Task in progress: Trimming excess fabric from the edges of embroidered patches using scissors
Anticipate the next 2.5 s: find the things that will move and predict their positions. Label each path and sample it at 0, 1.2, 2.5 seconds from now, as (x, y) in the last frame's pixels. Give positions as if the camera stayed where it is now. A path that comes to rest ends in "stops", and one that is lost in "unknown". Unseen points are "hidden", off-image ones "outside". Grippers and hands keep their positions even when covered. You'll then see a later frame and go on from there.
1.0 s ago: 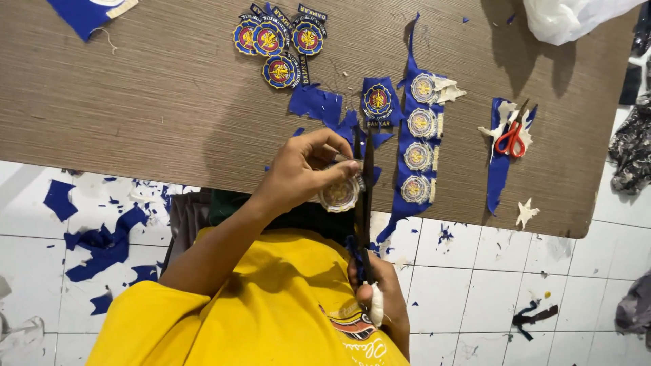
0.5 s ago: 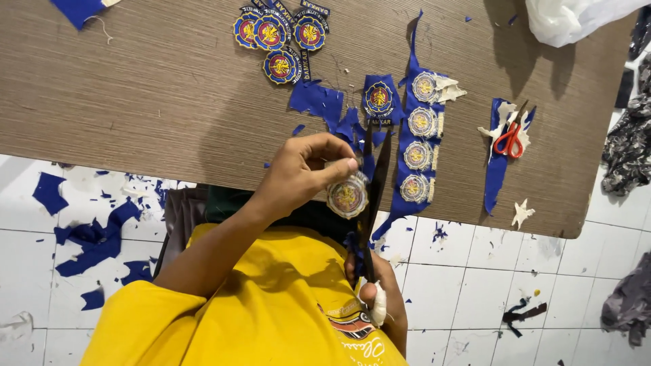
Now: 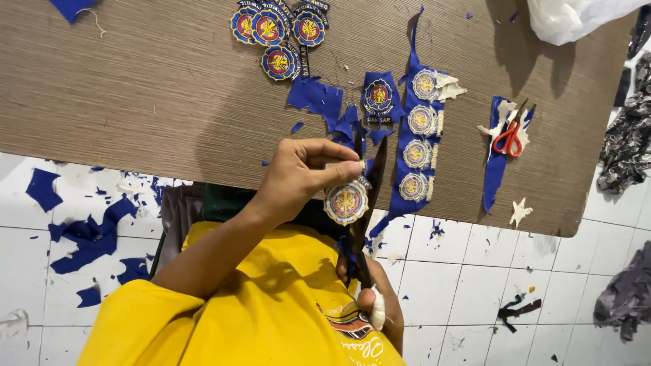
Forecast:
round embroidered patch: (346, 201) (348, 214) (344, 214)

